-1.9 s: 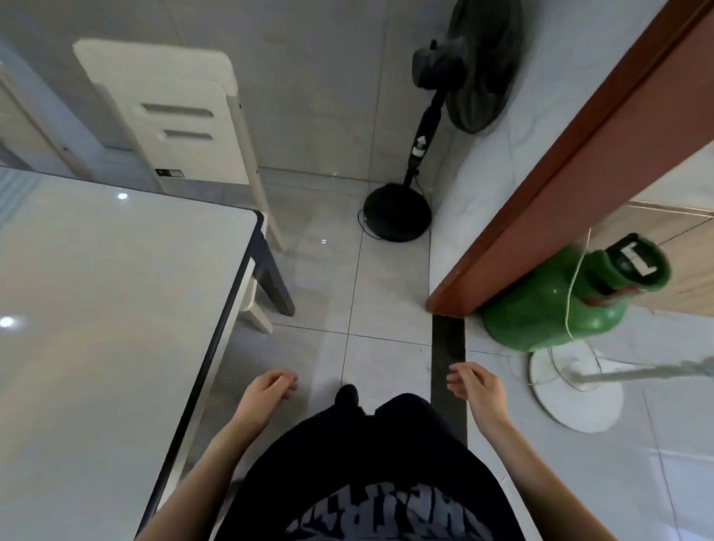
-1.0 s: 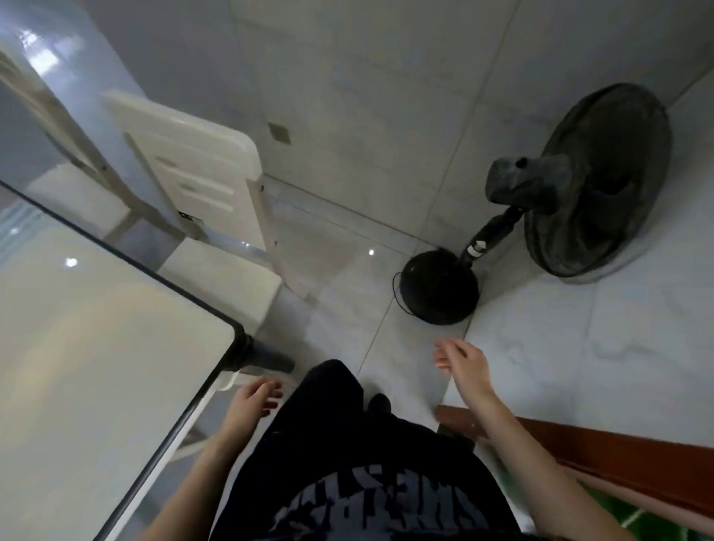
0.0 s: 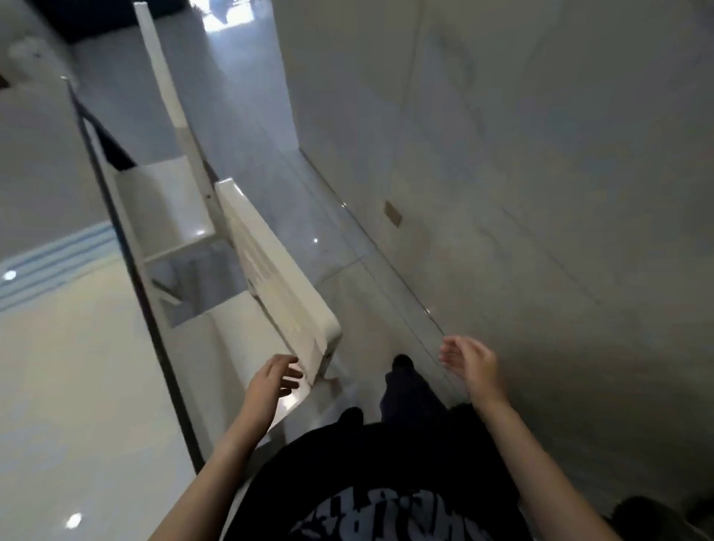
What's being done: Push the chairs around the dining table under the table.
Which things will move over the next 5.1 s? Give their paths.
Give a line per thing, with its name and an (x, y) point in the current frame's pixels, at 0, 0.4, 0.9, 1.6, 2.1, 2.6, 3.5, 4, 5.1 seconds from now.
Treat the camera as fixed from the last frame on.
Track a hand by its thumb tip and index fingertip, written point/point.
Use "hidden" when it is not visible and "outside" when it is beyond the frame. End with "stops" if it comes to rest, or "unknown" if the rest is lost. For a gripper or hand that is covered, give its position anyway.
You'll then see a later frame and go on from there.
white wooden dining chair: (266, 312) (266, 312) (261, 298) (268, 318) (254, 323) (219, 332) (194, 337) (201, 367) (201, 367)
left hand: (287, 362)/(301, 366) (276, 281)/(281, 279) (288, 275)/(277, 285) (286, 301)/(324, 304) (263, 317)/(293, 322) (192, 353)/(223, 349) (143, 371)/(154, 368) (220, 244)/(222, 240) (212, 192)/(220, 186)
right hand: (456, 344)/(444, 345) (328, 210)/(322, 216) (243, 225)/(251, 229) (231, 205)/(254, 202) (215, 214)/(237, 210) (140, 232)/(171, 228) (104, 247)/(118, 257) (286, 175)/(293, 179) (289, 103)/(286, 106)

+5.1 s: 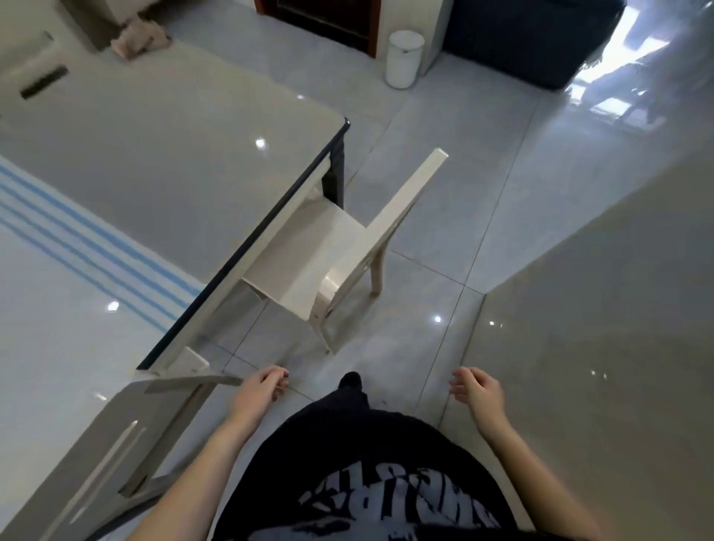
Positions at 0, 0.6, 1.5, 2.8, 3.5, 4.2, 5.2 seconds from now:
white wooden dining chair: (340, 259) (340, 259) (333, 249) (311, 212) (310, 206) (315, 200) (315, 200)
left hand: (279, 374)/(290, 379) (300, 300)/(312, 299) (332, 225)/(345, 244) (271, 178)/(279, 198) (266, 174)/(274, 197) (370, 208)/(377, 210) (410, 143)/(414, 152)
right hand: (461, 373)/(451, 377) (467, 221)/(458, 223) (391, 147)/(411, 153) (335, 102)/(351, 118) (329, 102)/(345, 113) (492, 225)/(485, 229) (524, 126)/(517, 129)

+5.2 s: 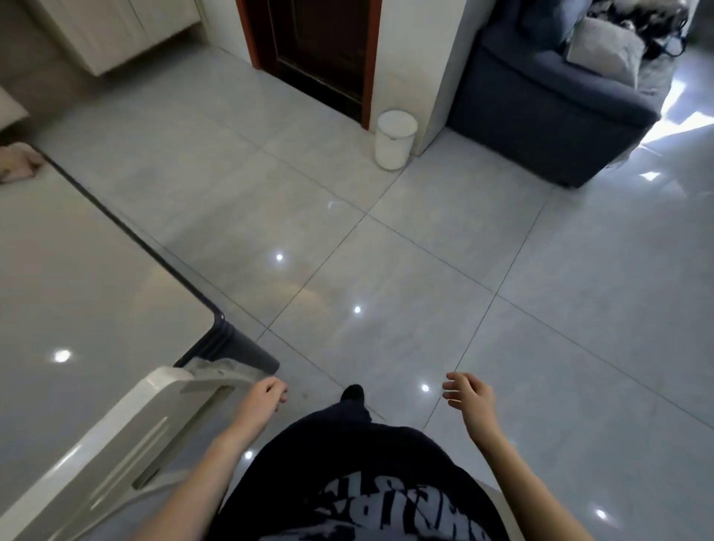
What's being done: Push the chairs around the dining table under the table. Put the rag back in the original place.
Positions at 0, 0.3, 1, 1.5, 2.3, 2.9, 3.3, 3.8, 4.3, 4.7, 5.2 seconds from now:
brown rag: (18, 162) (18, 162) (18, 162) (18, 162) (18, 162) (18, 162) (18, 162) outside outside (20, 106) (119, 67)
left hand: (282, 387)/(287, 399) (322, 294)/(331, 303) (326, 259)/(337, 258) (261, 170)/(270, 167) (204, 126)/(211, 123) (135, 154)/(140, 149) (58, 161)/(54, 161) (58, 192)/(50, 212) (57, 194)/(55, 210) (43, 161)/(47, 164) (58, 124)/(63, 123)
right hand: (455, 379)/(445, 380) (490, 312)/(478, 313) (404, 162)/(400, 165) (348, 108)/(346, 113) (210, 58)/(210, 59) (126, 84)/(128, 85) (18, 91)/(21, 94) outside outside (7, 96)/(5, 98) (103, 54)/(109, 55)

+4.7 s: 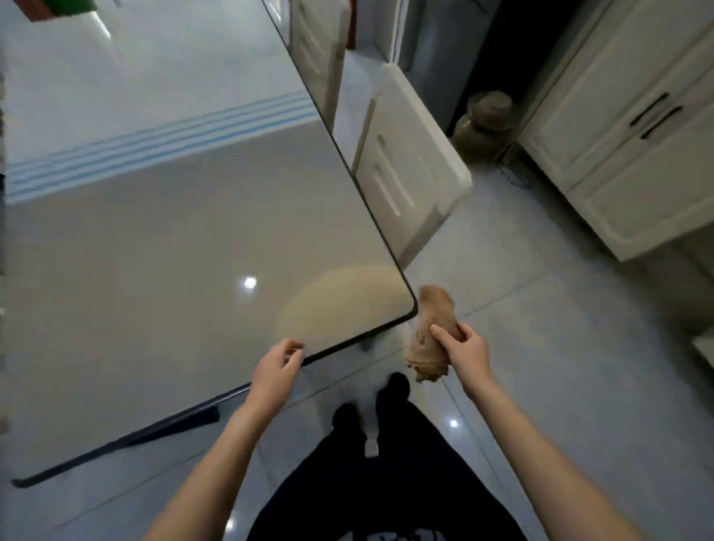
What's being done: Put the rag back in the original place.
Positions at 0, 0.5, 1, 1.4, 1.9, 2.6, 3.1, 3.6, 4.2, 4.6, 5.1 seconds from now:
brown rag: (431, 332) (535, 469) (639, 501) (684, 422) outside outside outside outside outside outside outside
left hand: (302, 351)/(307, 351) (375, 374)/(379, 379) (497, 381)/(501, 387) (531, 317)/(536, 323) (654, 248)/(662, 253) outside outside outside outside outside outside
right hand: (432, 329)/(438, 323) (541, 463)/(545, 468) (655, 501)/(649, 505) (703, 419)/(698, 424) outside outside outside outside outside outside outside

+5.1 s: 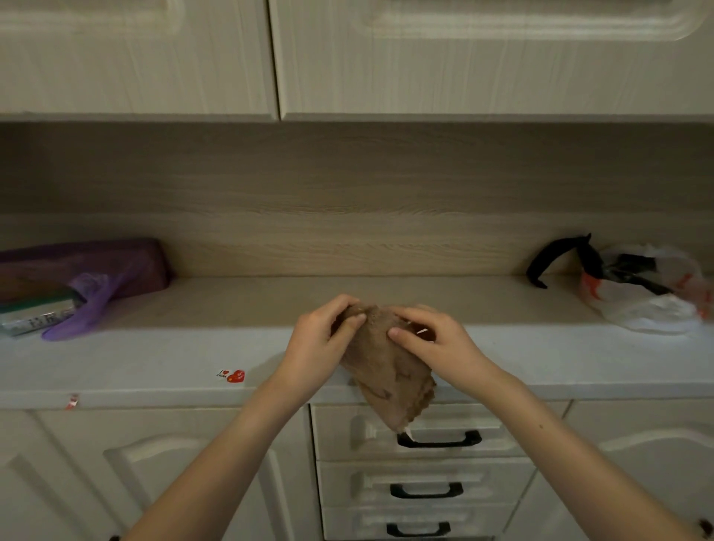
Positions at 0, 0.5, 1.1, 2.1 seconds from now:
brown rag: (387, 366) (380, 374) (372, 376) (373, 345)
left hand: (363, 313)/(368, 312) (355, 304)/(364, 301) (337, 284)/(337, 284) (359, 298)/(351, 276)
right hand: (388, 330)/(378, 309) (388, 351)/(396, 354) (395, 288)/(393, 279) (374, 297)/(375, 285)

